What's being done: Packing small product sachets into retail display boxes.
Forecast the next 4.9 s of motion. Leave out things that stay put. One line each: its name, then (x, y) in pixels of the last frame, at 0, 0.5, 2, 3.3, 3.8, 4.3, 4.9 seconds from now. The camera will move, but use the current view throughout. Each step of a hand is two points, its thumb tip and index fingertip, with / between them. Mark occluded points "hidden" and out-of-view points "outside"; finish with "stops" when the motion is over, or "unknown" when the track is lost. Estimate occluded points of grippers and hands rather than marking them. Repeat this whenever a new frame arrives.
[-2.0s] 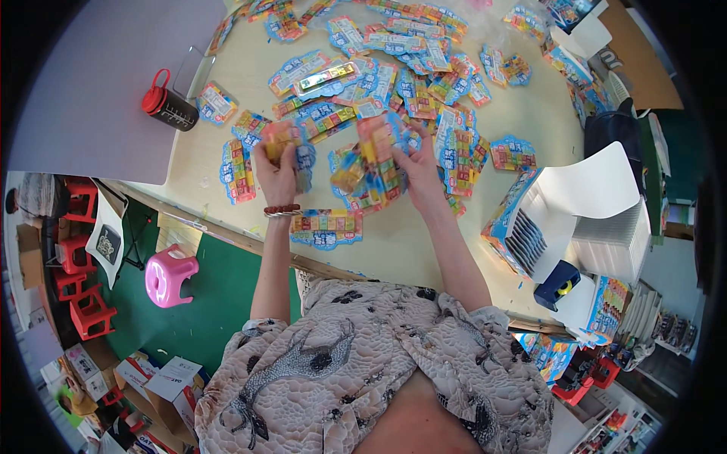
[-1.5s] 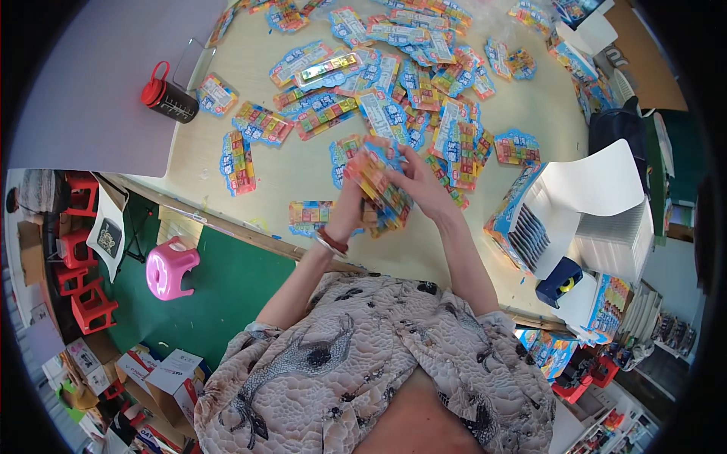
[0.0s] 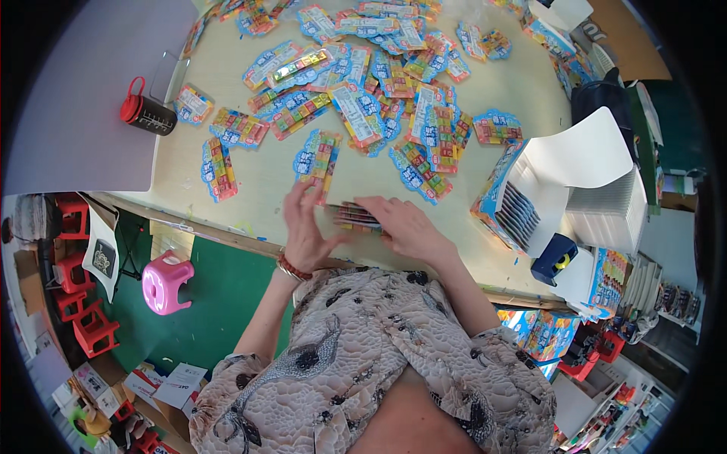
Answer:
stack of colourful sachets: (357, 216) (376, 213) (333, 208) (356, 218) (349, 199) (349, 206) (347, 210)
colourful candy sachet: (317, 162) (317, 162) (311, 184) hidden hidden hidden hidden
colourful candy sachet: (440, 138) (440, 138) (440, 138) (433, 144) (381, 161) hidden hidden
left hand: (343, 231)/(321, 182) (358, 237)/(347, 182) (321, 224)/(300, 198) (343, 237)/(336, 197) (337, 239)/(319, 185) (332, 230)/(320, 179) (336, 237)/(323, 187)
right hand: (383, 240)/(362, 194) (392, 241)/(414, 187) (336, 189)/(329, 172) (428, 142)/(447, 134) (390, 175)/(386, 158) (438, 122)/(413, 102) (336, 127)/(325, 110)

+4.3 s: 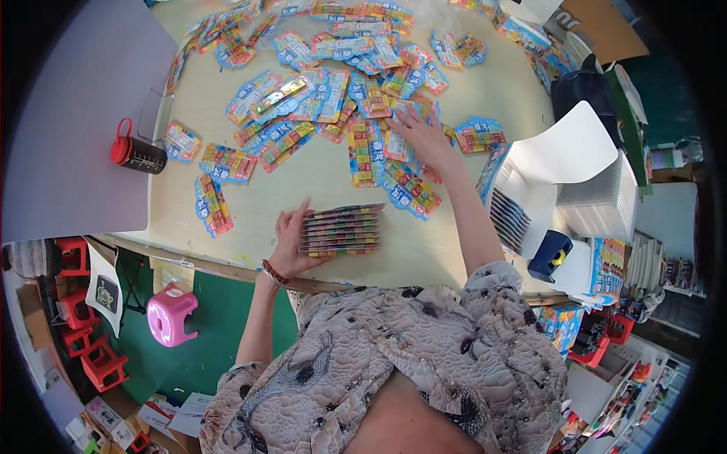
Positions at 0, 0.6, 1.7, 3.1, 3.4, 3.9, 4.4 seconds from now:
stack of colourful sachets: (341, 230) (338, 235) (345, 235) (360, 229) (359, 228) stops
colourful candy sachet: (310, 95) (310, 95) (344, 201) hidden hidden hidden hidden
left hand: (327, 255)/(310, 207) (331, 262)/(314, 215) (336, 261)/(304, 195) (343, 267)/(316, 191) stops
right hand: (419, 137)/(392, 120) (320, 155)/(307, 139) (380, 191)/(363, 186) (398, 219)/(393, 201) (401, 216)/(396, 200) (397, 223)/(398, 196) (392, 228)/(390, 200)

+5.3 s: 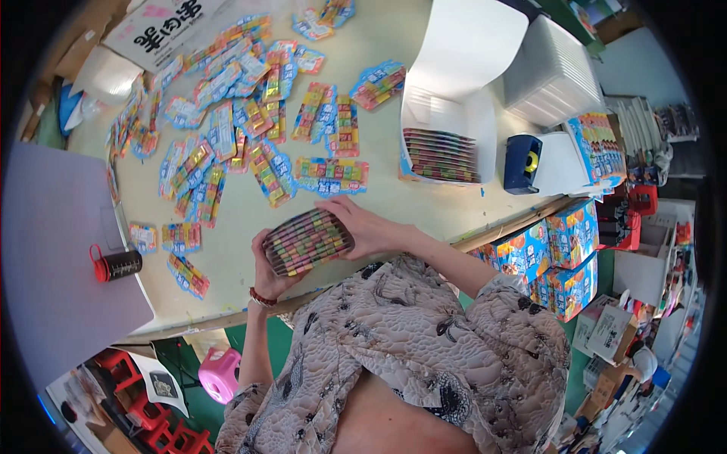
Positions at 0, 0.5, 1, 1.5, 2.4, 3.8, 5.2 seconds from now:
stack of colourful sachets: (307, 241) (452, 96) (450, 103) (449, 108) hidden hidden hidden
filled blue display box: (446, 136) (446, 136) (446, 136) (448, 130) (413, 160) (406, 154) (423, 133)
left hand: (310, 268)/(274, 228) (431, 114)/(434, 61) (425, 128)/(432, 75) (429, 119)/(423, 86) (351, 160)/(354, 126) (422, 204)/(431, 181) (383, 117)/(375, 94)
right hand: (345, 261)/(324, 205) (464, 132)/(483, 80) (441, 126)/(454, 85) (458, 120)/(476, 91) (405, 101)/(401, 94) (446, 178)/(450, 175) (471, 127)/(457, 117)

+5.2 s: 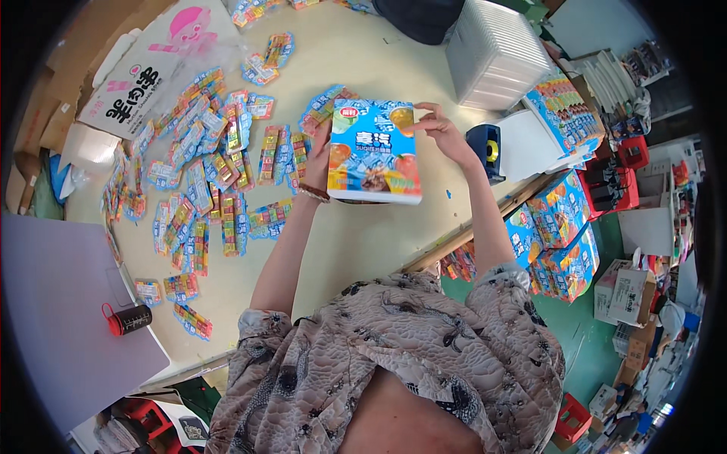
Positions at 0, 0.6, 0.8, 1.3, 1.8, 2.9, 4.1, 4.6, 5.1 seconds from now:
left hand: (334, 144)/(324, 124) (342, 198)/(341, 164) (344, 195)/(340, 170) (345, 198)/(341, 181) (361, 204)/(335, 170) (359, 190)/(341, 163) (351, 192)/(355, 173) (375, 202)/(390, 179) (379, 204)/(390, 191)
right hand: (423, 131)/(406, 125) (413, 195)/(410, 152) (412, 195)/(407, 154) (407, 204)/(406, 167) (415, 177)/(414, 160) (416, 192)/(411, 180) (415, 188)/(410, 176) (408, 195)/(406, 183) (416, 201)/(419, 187)

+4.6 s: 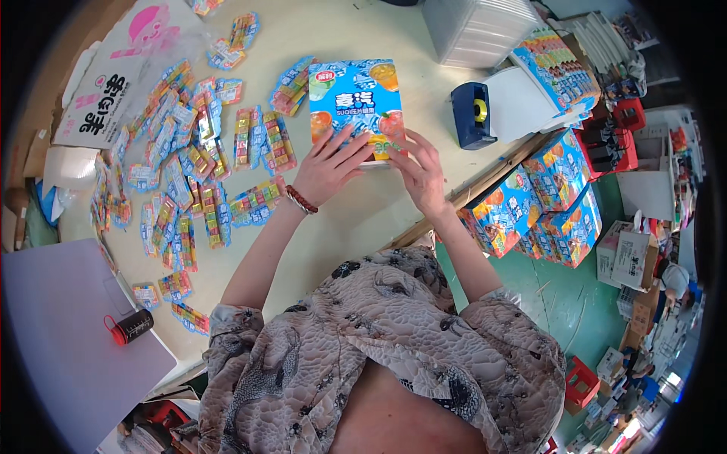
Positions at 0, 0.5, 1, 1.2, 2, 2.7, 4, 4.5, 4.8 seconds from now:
filled blue display box: (356, 110) (350, 117) (347, 123) (347, 123) (345, 122) (349, 121) (524, 222) (526, 208) (524, 207)
left hand: (359, 174)/(372, 148) (364, 175)/(374, 161) (364, 179)/(375, 161) (367, 178)/(374, 162) (366, 178)/(369, 158) (371, 179)/(369, 161) (406, 234)/(417, 194) (391, 228)/(402, 205) (392, 228)/(402, 207)
right hand: (394, 164)/(390, 151) (403, 169)/(404, 155) (494, 127)/(490, 133) (503, 135)/(499, 136) (397, 172)/(395, 176) (377, 182)/(376, 183) (529, 258)/(530, 250) (537, 238)/(536, 232) (535, 231)/(528, 231)

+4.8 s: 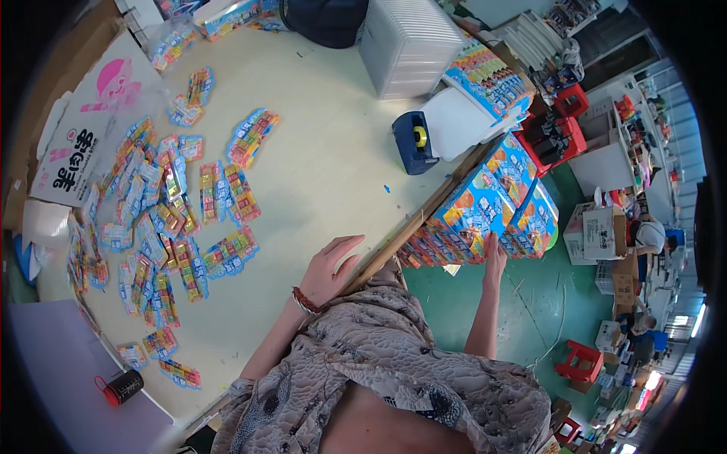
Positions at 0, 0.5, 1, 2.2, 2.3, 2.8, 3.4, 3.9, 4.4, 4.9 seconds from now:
empty blue display box: hidden (480, 93) (495, 119) (256, 188) (250, 192) (233, 205) (252, 226) (288, 199) stops
left hand: (356, 259)/(361, 238) (321, 264)/(324, 245) (313, 265)/(315, 246) (269, 187)/(184, 200) (264, 186)/(182, 200) (204, 189)/(163, 207) (222, 200)/(183, 216) (246, 253)/(215, 221) (305, 245)/(288, 208) (303, 253)/(290, 215)
right hand: (493, 234)/(487, 237) (481, 118)/(492, 130) (533, 104)/(533, 110) (174, 151)/(166, 146) (180, 163)/(169, 158) (224, 221)/(219, 218) (261, 249)/(254, 228) (312, 155)/(308, 144) (315, 159)/(313, 146) (428, 43)/(427, 33)

